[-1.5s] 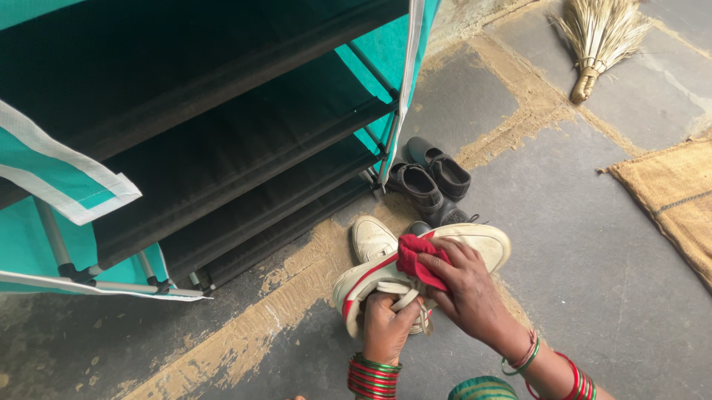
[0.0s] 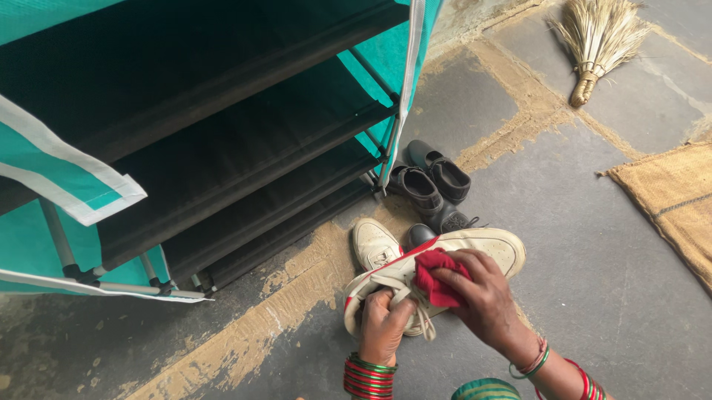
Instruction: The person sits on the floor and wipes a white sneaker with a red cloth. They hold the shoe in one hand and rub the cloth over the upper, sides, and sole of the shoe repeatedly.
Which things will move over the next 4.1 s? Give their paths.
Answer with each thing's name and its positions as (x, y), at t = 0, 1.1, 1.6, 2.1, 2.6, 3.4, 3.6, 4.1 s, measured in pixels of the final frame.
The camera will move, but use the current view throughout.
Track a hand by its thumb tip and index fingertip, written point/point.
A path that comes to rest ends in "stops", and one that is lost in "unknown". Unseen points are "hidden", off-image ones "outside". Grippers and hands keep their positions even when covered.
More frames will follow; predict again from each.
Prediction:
white sneaker with red stripe: (423, 278) (393, 263) (402, 275) (386, 265) (404, 282) (388, 274) (403, 282) (391, 266)
red cloth: (441, 277) (430, 275) (450, 244) (445, 264) (462, 245) (447, 260) (457, 247) (470, 237)
left hand: (411, 301)/(418, 298) (388, 292)/(392, 292) (399, 295)/(402, 290) (377, 290)/(381, 287) (406, 305)/(408, 298) (384, 296)/(387, 293) (410, 307)/(409, 302) (377, 291)/(384, 284)
right hand: (443, 299)/(435, 268) (432, 291)/(428, 265) (454, 268)/(451, 238) (446, 284)/(444, 254) (466, 266)/(460, 236) (452, 281)/(447, 252) (462, 268)/(455, 239) (470, 261)/(472, 232)

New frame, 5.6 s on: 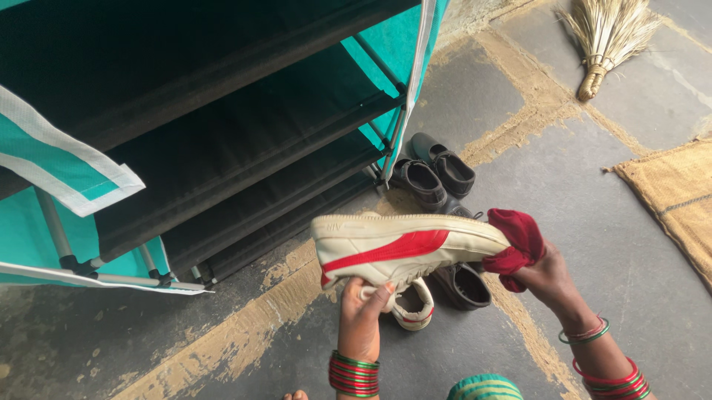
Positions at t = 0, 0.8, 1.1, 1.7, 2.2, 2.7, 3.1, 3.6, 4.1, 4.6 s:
white sneaker with red stripe: (406, 249) (405, 268) (415, 253) (401, 263) (415, 262) (409, 267) (385, 265) (416, 265) (391, 272) (373, 270)
red cloth: (515, 243) (460, 240) (427, 281) (480, 250) (421, 282) (432, 282) (467, 253) (421, 291) (455, 256) (434, 296)
left hand: (390, 285)/(386, 272) (429, 290)/(422, 277) (435, 294)/(427, 269) (409, 282)/(405, 270) (395, 274)/(407, 264) (373, 271)/(391, 268) (351, 269)/(366, 260) (386, 272)/(396, 264) (363, 270)/(378, 260) (349, 270)/(359, 262)
right hand: (496, 262)/(504, 234) (465, 264)/(461, 236) (433, 299)/(425, 271) (480, 258)/(482, 237) (426, 302)/(421, 274) (437, 295)/(431, 274) (468, 269)/(470, 248) (424, 304)/(418, 281) (459, 275)/(455, 249) (445, 309)/(434, 293)

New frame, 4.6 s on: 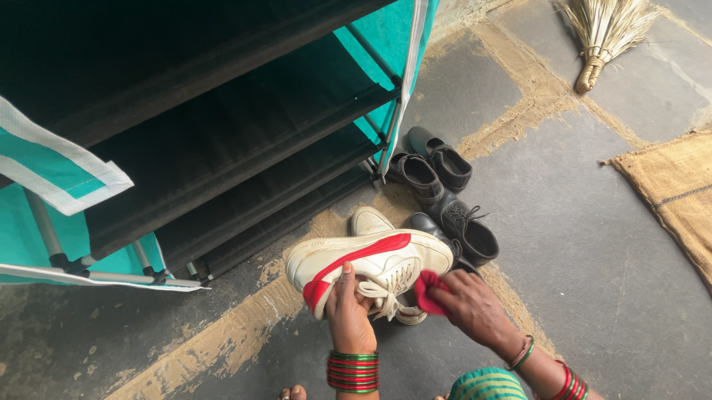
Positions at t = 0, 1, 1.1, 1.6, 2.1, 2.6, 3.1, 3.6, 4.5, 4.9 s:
white sneaker with red stripe: (369, 267) (403, 243) (401, 243) (390, 254) (399, 253) (390, 256) (390, 256) (398, 257) (393, 257) (413, 262)
red cloth: (431, 292) (413, 260) (408, 264) (436, 280) (450, 233) (422, 262) (441, 279) (458, 238) (440, 277) (483, 241)
left hand: (345, 267)/(355, 258) (406, 277)/(402, 254) (405, 278)/(402, 254) (363, 269)/(384, 254) (388, 270)/(395, 256) (373, 269)/(382, 255) (367, 268)/(375, 253) (387, 268)/(394, 259) (380, 270)/(390, 256) (407, 282)/(408, 264)
right hand: (442, 305)/(431, 289) (422, 290)/(416, 254) (415, 295)/(405, 256) (432, 298)/(433, 273) (439, 255)/(443, 230) (424, 278)/(419, 259) (437, 298)/(437, 277) (452, 261)/(456, 237) (440, 299)/(442, 284) (476, 259)/(483, 245)

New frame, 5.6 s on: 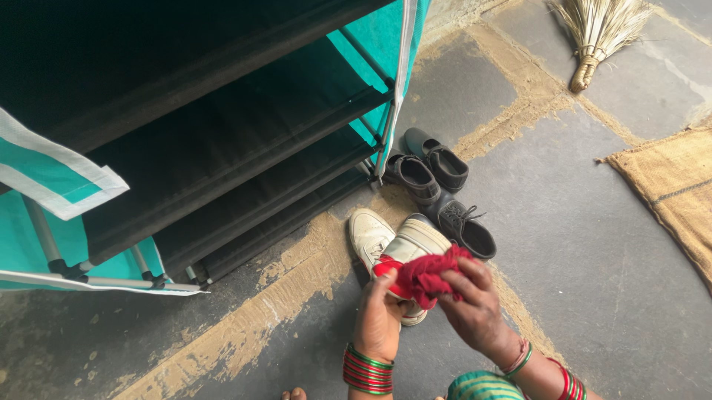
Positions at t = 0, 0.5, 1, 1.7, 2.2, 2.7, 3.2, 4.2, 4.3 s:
white sneaker with red stripe: (412, 253) (416, 255) (424, 270) (418, 261) (412, 259) (410, 260) (395, 260) (402, 267) (410, 268)
red cloth: (432, 277) (435, 286) (448, 229) (455, 272) (451, 263) (451, 256) (441, 275) (456, 269) (469, 256)
left hand: (386, 270)/(401, 260) (393, 273)/(406, 265) (427, 281)/(435, 278) (404, 274)/(407, 259) (397, 272)/(404, 262) (395, 274)/(401, 262) (375, 271)/(379, 259) (380, 270)/(388, 264) (385, 271)/(393, 268)
right hand: (437, 298)/(436, 290) (441, 311)/(440, 304) (449, 253)/(445, 236) (448, 285)/(459, 276) (440, 274)/(456, 265) (443, 270)/(456, 263) (436, 284)/(445, 275) (452, 273)/(461, 262) (461, 261)/(471, 251)

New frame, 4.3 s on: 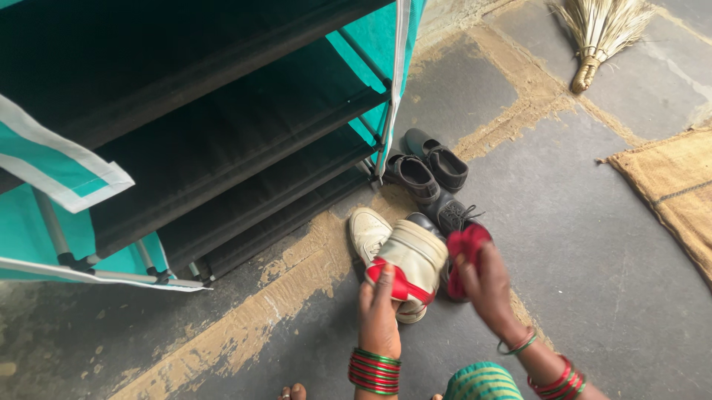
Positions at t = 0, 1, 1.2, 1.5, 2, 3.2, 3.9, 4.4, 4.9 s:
white sneaker with red stripe: (408, 264) (390, 310) (343, 308) (326, 319) (344, 317) (360, 335) (364, 365) (371, 344) (420, 278)
red cloth: (467, 252) (425, 252) (393, 243) (364, 285) (310, 371) (373, 264) (420, 249) (424, 259) (494, 224)
left hand: (384, 267)/(392, 265) (415, 317)/(368, 326) (347, 318)/(325, 324) (290, 329)/(294, 323) (272, 341)/(307, 333) (337, 293)/(325, 321) (335, 396)/(329, 387) outside/(348, 384) (432, 364)/(394, 332)
right hand: (460, 258)/(469, 248) (420, 245)/(423, 237) (388, 240)/(391, 234) (358, 307)/(361, 285) outside/(303, 379) (361, 273)/(364, 252) (409, 240)/(415, 226) (411, 253)/(409, 233) (472, 218)/(484, 202)

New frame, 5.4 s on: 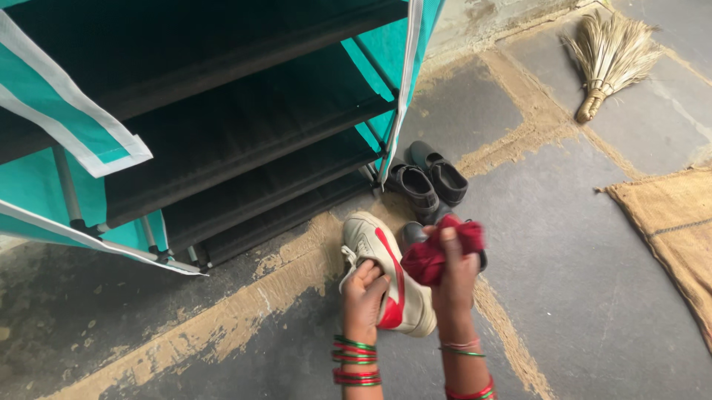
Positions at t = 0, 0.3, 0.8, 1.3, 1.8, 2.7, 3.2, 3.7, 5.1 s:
white sneaker with red stripe: (386, 278) (399, 247) (377, 227) (414, 262) (388, 236) (413, 260) (403, 240) (420, 262) (428, 240)
red cloth: (441, 250) (421, 215) (399, 259) (459, 217) (405, 243) (461, 228) (408, 246) (460, 228) (521, 234)
left hand: (387, 278)/(386, 256) (391, 285)/(394, 261) (395, 276)/(381, 253) (405, 303)/(399, 292) (391, 284)/(385, 270) (408, 304)/(397, 289) (402, 289)/(393, 275) (415, 308)/(408, 288) (407, 268)/(392, 244)
right hand: (450, 234)/(446, 221) (411, 226)/(433, 197) (394, 271)/(397, 248) (453, 223)/(465, 208) (396, 250)/(404, 234) (456, 232)/(467, 218) (401, 256)/(408, 235) (455, 234)/(469, 218) (491, 232)/(512, 215)

